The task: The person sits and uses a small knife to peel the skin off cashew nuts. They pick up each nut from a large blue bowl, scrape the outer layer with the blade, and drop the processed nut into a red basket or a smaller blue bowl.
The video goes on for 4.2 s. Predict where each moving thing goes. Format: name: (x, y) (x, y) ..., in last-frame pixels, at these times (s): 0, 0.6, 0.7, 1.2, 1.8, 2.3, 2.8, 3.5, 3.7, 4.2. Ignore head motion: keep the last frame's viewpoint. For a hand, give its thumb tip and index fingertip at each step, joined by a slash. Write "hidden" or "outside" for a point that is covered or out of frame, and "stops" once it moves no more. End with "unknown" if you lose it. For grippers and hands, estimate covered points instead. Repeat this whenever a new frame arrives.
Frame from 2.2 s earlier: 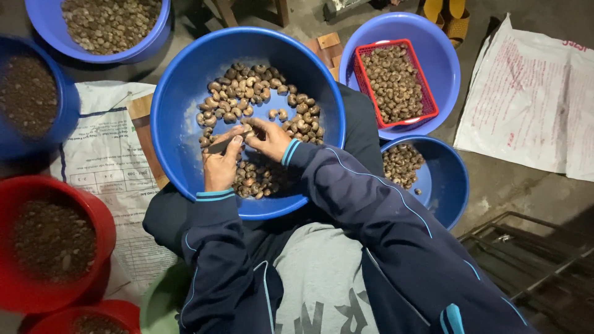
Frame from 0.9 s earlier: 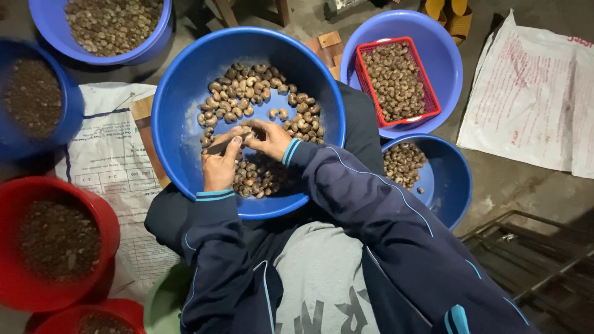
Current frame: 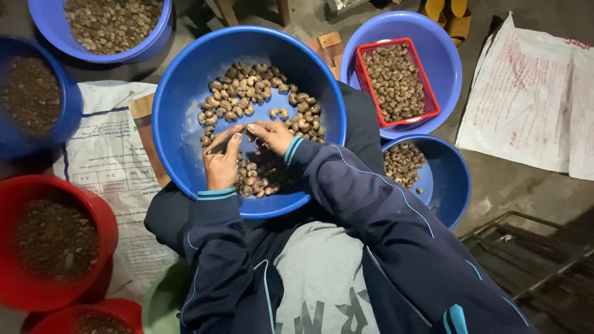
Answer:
small knife: (219, 147) (211, 144) (209, 146) (206, 148) (214, 140) (217, 141) (225, 145) stops
left hand: (237, 134)/(239, 127) (226, 136)/(226, 129) (224, 136)/(224, 129) (220, 138)/(221, 131) (228, 133)/(228, 125) (231, 132)/(232, 126) (241, 134)/(245, 128) stops
right hand: (252, 127)/(248, 129) (371, 96)/(367, 89) (397, 105)/(394, 100) (413, 145)/(409, 146) (274, 147)/(266, 141) (265, 160)/(266, 147) (259, 131)/(257, 125) (256, 136)/(253, 124) stops

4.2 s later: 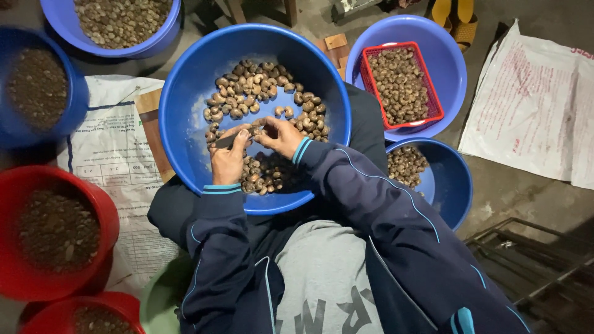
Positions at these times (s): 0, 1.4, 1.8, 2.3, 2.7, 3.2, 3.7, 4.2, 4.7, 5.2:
small knife: (226, 142) (226, 142) (227, 142) (224, 142) (215, 140) (193, 135) (195, 141) (204, 150) (212, 145) (214, 141)
left hand: (244, 131)/(247, 127) (243, 131)/(246, 127) (245, 134)/(248, 129) (242, 131)/(246, 126) (229, 130)/(233, 124) (209, 125)/(211, 117) (211, 128)/(211, 119) (218, 134)/(221, 128) (227, 130)/(228, 125) (232, 127)/(234, 124)
right hand: (257, 138)/(256, 125) (256, 137)/(255, 124) (256, 141)/(258, 131) (260, 132)/(256, 129) (373, 102)/(377, 87) (408, 156)/(403, 153) (355, 78)/(354, 64) (240, 100)/(243, 75) (252, 134)/(244, 126) (263, 129)/(266, 128)

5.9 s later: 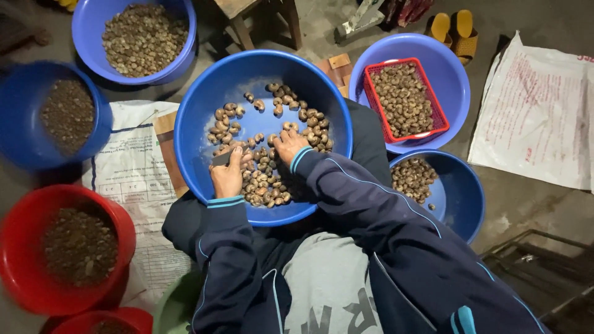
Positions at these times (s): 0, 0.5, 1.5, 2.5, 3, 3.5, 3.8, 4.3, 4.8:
left hand: (238, 150)/(240, 146) (246, 148)/(249, 143) (248, 149)/(251, 144) (245, 146)/(248, 141) (250, 147)/(253, 141) (245, 147)/(248, 142) stops
right hand: (278, 143)/(276, 138) (263, 142)/(261, 132) (261, 153)/(259, 141) (262, 142)/(255, 138) (263, 140)/(257, 135) (262, 144)/(257, 136) (261, 144)/(258, 138) stops

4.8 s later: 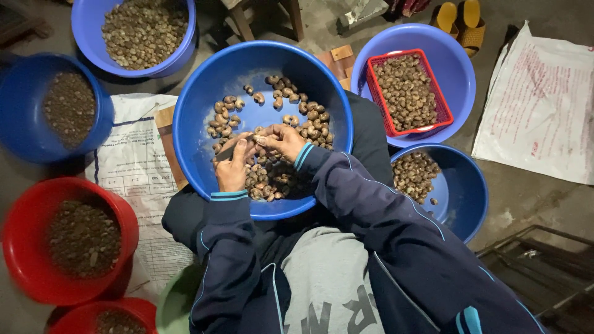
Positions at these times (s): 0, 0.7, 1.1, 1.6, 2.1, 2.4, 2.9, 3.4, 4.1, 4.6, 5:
cashew nut: (258, 139) (258, 142) (259, 142) (258, 144) (259, 139) (276, 130) hidden hidden hidden hidden hidden
left hand: (242, 141)/(246, 135) (247, 143)/(252, 138) (248, 143)/(252, 138) (246, 143)/(249, 138) (246, 140)/(249, 134) (236, 141)/(242, 135) (239, 139)/(239, 138) (230, 140)/(233, 134) (231, 138)/(234, 133) (239, 138)/(243, 134) (241, 140)/(244, 134)
right hand: (261, 139)/(261, 134) (260, 144)/(263, 135) (263, 145)/(265, 138) (264, 145)/(266, 138) (264, 139)/(262, 136) (275, 131)/(277, 125) (421, 135)/(421, 136) (356, 102)/(355, 93) (266, 131)/(263, 130) (259, 135)/(257, 131) (257, 138)/(255, 132)

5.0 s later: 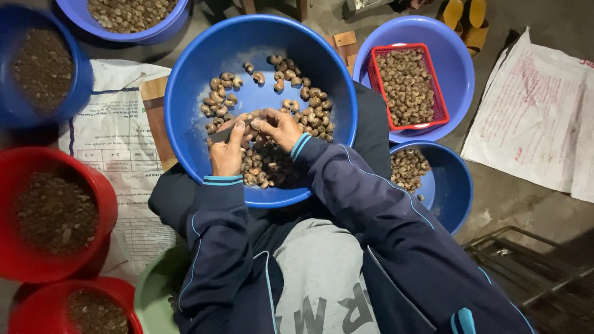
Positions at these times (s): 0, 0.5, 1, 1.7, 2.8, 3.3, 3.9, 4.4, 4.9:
right hand: (256, 122)/(254, 114) (258, 120)/(255, 116) (256, 123)/(254, 117) (256, 126)/(254, 120) (407, 148)/(407, 148) (415, 110)/(421, 103) (264, 144)/(257, 134) (262, 144)/(257, 141) (260, 134)/(263, 131)

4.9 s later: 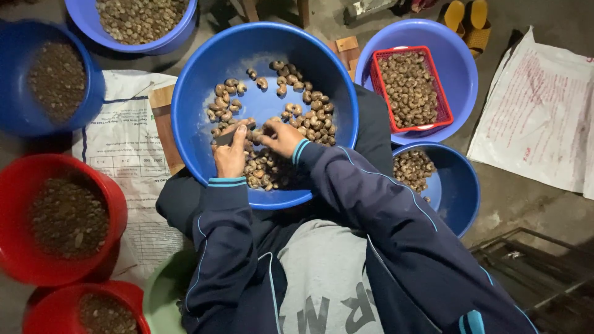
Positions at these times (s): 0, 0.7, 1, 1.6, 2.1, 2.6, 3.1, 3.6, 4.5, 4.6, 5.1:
right hand: (262, 138)/(265, 134) (263, 131)/(262, 129) (263, 131)/(262, 130) (261, 131)/(261, 130) (262, 131)/(260, 128) (263, 131)/(260, 125) (262, 131)/(262, 125) (263, 130)/(261, 125) stops

